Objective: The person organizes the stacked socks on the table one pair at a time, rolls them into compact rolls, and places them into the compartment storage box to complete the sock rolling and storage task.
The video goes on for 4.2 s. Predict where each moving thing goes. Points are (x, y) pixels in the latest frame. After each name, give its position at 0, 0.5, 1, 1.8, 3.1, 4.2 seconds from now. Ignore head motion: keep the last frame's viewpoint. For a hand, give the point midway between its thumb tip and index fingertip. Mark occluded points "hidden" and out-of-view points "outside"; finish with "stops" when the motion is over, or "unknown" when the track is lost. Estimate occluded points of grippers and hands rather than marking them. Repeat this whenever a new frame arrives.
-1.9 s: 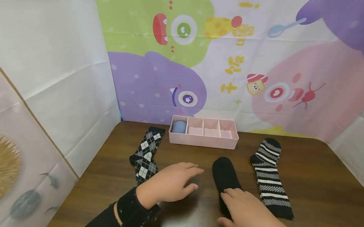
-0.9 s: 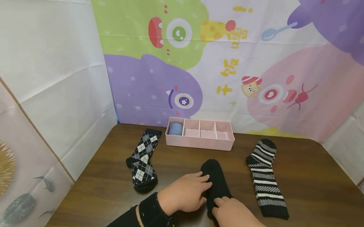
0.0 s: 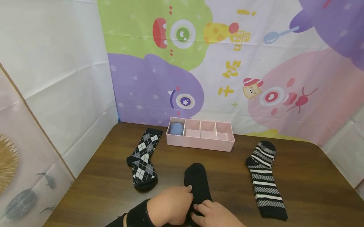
right hand: (191, 217) (187, 222) (187, 216) (188, 215) (187, 207) (195, 207)

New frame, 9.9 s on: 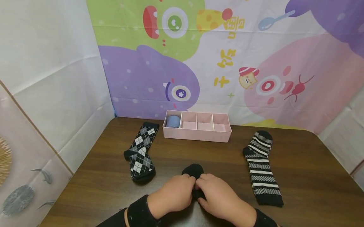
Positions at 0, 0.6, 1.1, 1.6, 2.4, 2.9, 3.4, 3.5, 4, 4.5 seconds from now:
plain black socks: (195, 179) (196, 180) (197, 181) (197, 183) (195, 185) (196, 185) (197, 186) (196, 186) (194, 189) (194, 191)

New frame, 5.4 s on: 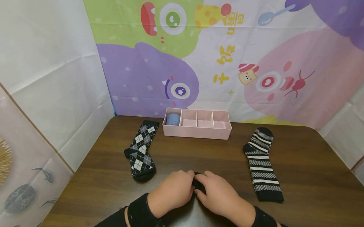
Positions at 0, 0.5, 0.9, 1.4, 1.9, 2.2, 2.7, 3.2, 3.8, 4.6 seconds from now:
plain black socks: (197, 185) (195, 186) (194, 186) (193, 188) (196, 188) (196, 188) (198, 188) (203, 188) stops
left hand: (191, 181) (190, 181) (189, 178) (188, 183) (189, 184) (190, 183) (191, 190) (195, 192) (196, 192) (193, 186)

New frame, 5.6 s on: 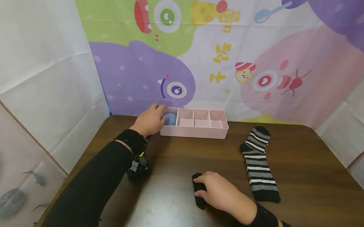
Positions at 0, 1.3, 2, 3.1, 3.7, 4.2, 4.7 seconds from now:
plain black socks: (200, 190) (199, 189) (197, 177) (183, 119) hidden hidden hidden
right hand: (192, 185) (191, 185) (190, 170) (181, 114) (172, 119) (178, 122) (176, 124)

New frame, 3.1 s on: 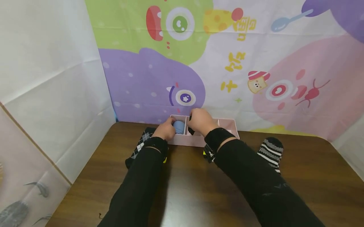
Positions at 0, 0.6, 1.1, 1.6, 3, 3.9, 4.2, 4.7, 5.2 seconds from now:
black argyle socks: (140, 148) (140, 148) (140, 148) (140, 148) (144, 161) (145, 162) (146, 164) (147, 168) (154, 177)
left hand: (172, 123) (171, 123) (172, 123) (172, 124) (150, 147) (151, 148) (151, 148) (151, 153) (156, 161)
right hand: (189, 122) (180, 127) (186, 129) (184, 132) (150, 193) (147, 204) (149, 205) (151, 211) (165, 220)

